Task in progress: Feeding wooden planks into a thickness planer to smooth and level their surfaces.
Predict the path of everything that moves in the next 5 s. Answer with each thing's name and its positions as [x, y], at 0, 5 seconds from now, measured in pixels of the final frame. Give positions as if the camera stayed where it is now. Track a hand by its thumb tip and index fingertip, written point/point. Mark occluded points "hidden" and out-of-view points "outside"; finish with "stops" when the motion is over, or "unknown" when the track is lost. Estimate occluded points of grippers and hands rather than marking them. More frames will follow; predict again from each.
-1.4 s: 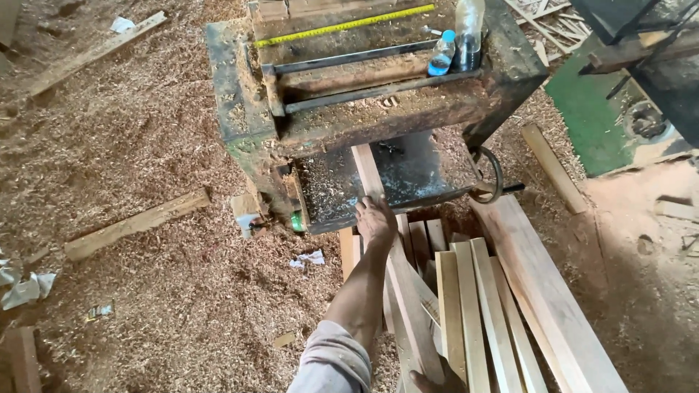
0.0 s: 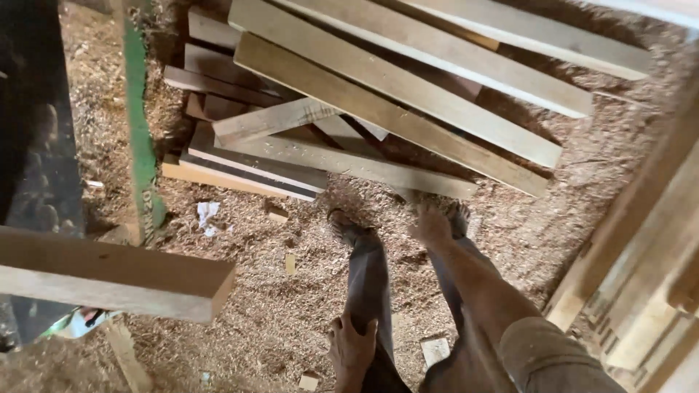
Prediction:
long beige wooden plank: [366, 169] [175, 242]
left hand: [376, 321]/[347, 310] [139, 206]/[121, 212]
right hand: [407, 227]/[419, 207] [354, 312]/[364, 333]

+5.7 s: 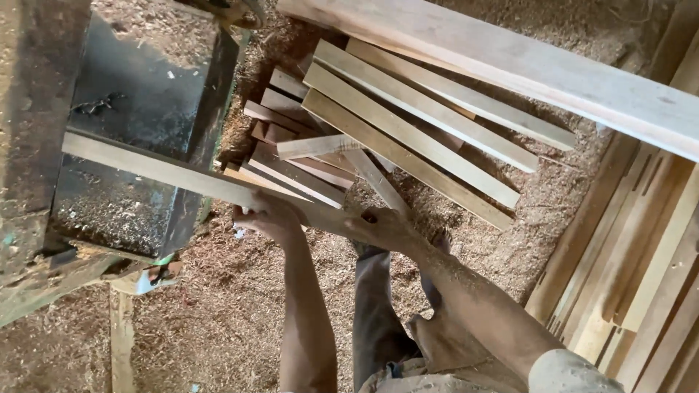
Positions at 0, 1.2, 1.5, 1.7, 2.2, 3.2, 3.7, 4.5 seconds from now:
long beige wooden plank: [218, 186] [233, 216] stops
light tan wooden plank: [377, 180] [364, 178] [365, 175] [377, 168] [443, 205] [379, 199] [357, 184] [301, 173]
left hand: [256, 189]/[237, 205] [379, 297]/[356, 298] [387, 291]/[369, 295] [400, 287]/[383, 293] [400, 218]/[420, 203] [351, 227]/[367, 206] [318, 212]/[331, 192] [288, 194]/[286, 199]
right hand: [347, 224]/[355, 225] [380, 202]/[394, 181] [389, 202]/[395, 195] [404, 203]/[412, 190] [506, 247]/[496, 207] unknown

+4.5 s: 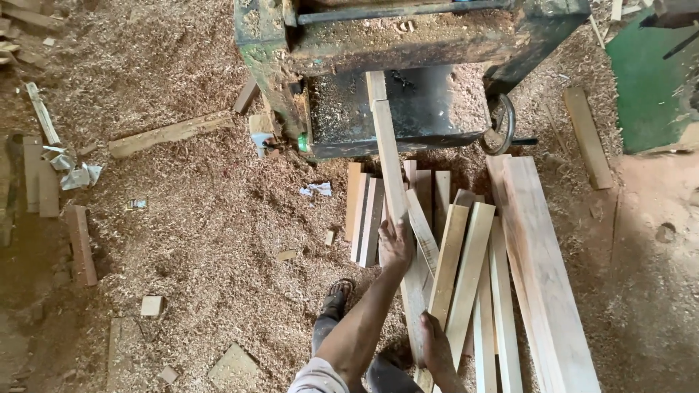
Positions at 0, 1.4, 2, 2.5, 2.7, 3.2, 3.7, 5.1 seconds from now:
light tan wooden plank: [399, 224] [387, 195] [373, 169] [360, 149] [355, 144] [327, 128] stops
pale plank with dark saw marks: [424, 231] [424, 231] [424, 231] [424, 231] [424, 231] [424, 231] [427, 225] [349, 343]
left hand: [400, 221]/[384, 220] [387, 149]/[373, 155] [388, 158]/[375, 163] [384, 179]/[375, 169] [367, 211]/[360, 207] [325, 344]/[311, 325] [333, 335]/[317, 326] [315, 314]/[342, 302]
right hand: [425, 316]/[423, 312] [401, 257]/[401, 246] [392, 215]/[389, 221] [393, 184]/[391, 193] [388, 182]/[388, 189] [408, 255]/[424, 244] [424, 254]/[438, 240] [416, 387]/outside

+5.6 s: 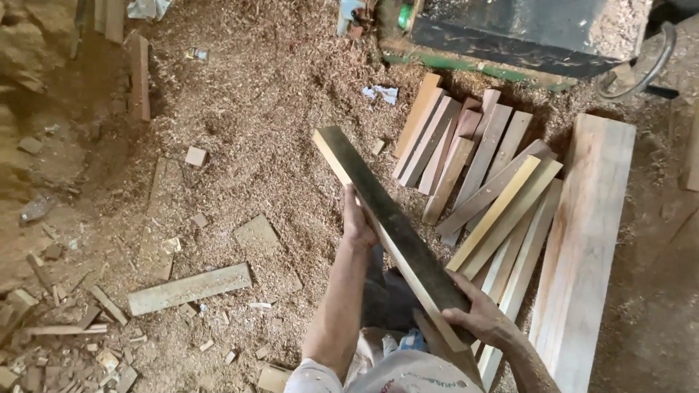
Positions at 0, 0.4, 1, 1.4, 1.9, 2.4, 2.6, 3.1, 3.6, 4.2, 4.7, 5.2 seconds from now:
pale plank with dark saw marks: [393, 235] [401, 247] [439, 227] [495, 166] [493, 138] [499, 78] [505, 62] [506, 40] [517, 22] [511, 29] [484, 9] hidden
left hand: [346, 181]/[378, 188] [365, 197]/[393, 191] [409, 187]/[438, 195] [488, 138]/[486, 142] [502, 132]/[478, 128] [506, 102]/[482, 108] [517, 76]/[491, 85] [516, 55]/[498, 64] [442, 123]/[435, 126] [368, 238]/[351, 233] [354, 246]/[343, 231] [360, 250]/[351, 235]
right hand: [445, 310]/[442, 274] [463, 337]/[439, 315] [444, 329]/[478, 295] [459, 265]/[496, 252] [451, 234]/[472, 226] [451, 162]/[473, 157] [456, 150]/[475, 147] [463, 118]/[482, 118] [480, 88]/[504, 89] [489, 65]/[507, 65] [449, 202]/[452, 212] [445, 263]/[457, 271]

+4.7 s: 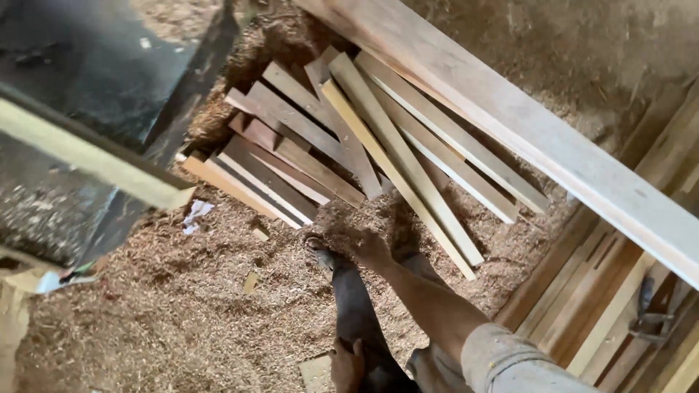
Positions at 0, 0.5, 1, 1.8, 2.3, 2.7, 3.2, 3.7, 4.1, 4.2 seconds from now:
brown wooden plank: [349, 136] [349, 136] [349, 136] [349, 136] [349, 136] [349, 136] [349, 136] [350, 140] [383, 141] [392, 150]
yellow-brown wooden plank: [395, 177] [395, 177] [402, 155] [447, 142] [413, 105] stops
cream wooden plank: [406, 159] [406, 159] [406, 159] [406, 159] [415, 162] [448, 159] [459, 152] [427, 139] stops
left hand: [359, 337]/[339, 337] [365, 324]/[346, 324] [366, 328]/[350, 326] [368, 324]/[351, 324] [365, 327]/[350, 327] [369, 322]/[351, 323] [369, 323]/[350, 324] [365, 321]/[347, 321] [376, 313]/[362, 320] [379, 311]/[363, 318]
right hand: [342, 242]/[353, 230] [405, 218]/[418, 204] [407, 201]/[419, 180] [445, 166]/[457, 154] [416, 199]/[427, 175] [447, 187]/[455, 157] [445, 166]/[468, 143] [360, 192]/[376, 165] [404, 176]/[402, 183] [417, 188]/[414, 189]

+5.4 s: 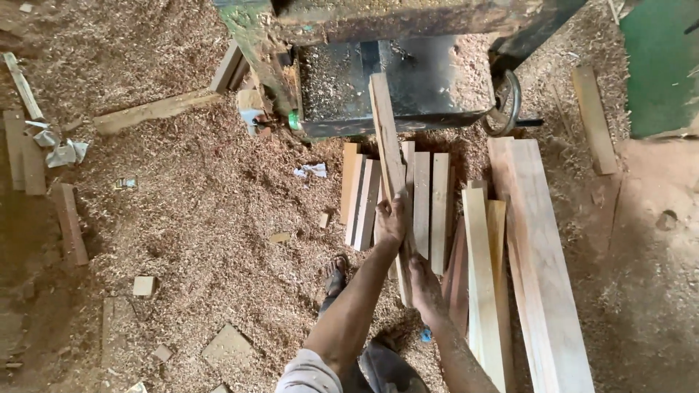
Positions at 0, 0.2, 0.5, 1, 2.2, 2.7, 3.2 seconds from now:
brown wooden plank: [392, 186] [384, 161] [382, 143] [380, 133] [383, 127] [318, 92] hidden
left hand: [398, 197]/[389, 204] [403, 184]/[385, 183] [400, 155]/[382, 159] [377, 151]/[380, 135] [323, 326]/[303, 329] [325, 320]/[310, 313] [320, 325]/[311, 314]
right hand: [414, 258]/[413, 255] [398, 226]/[397, 228] [394, 204]/[394, 204] [387, 173]/[387, 178] [399, 146]/[390, 156] [414, 286]/[418, 291] [416, 269]/[432, 270]

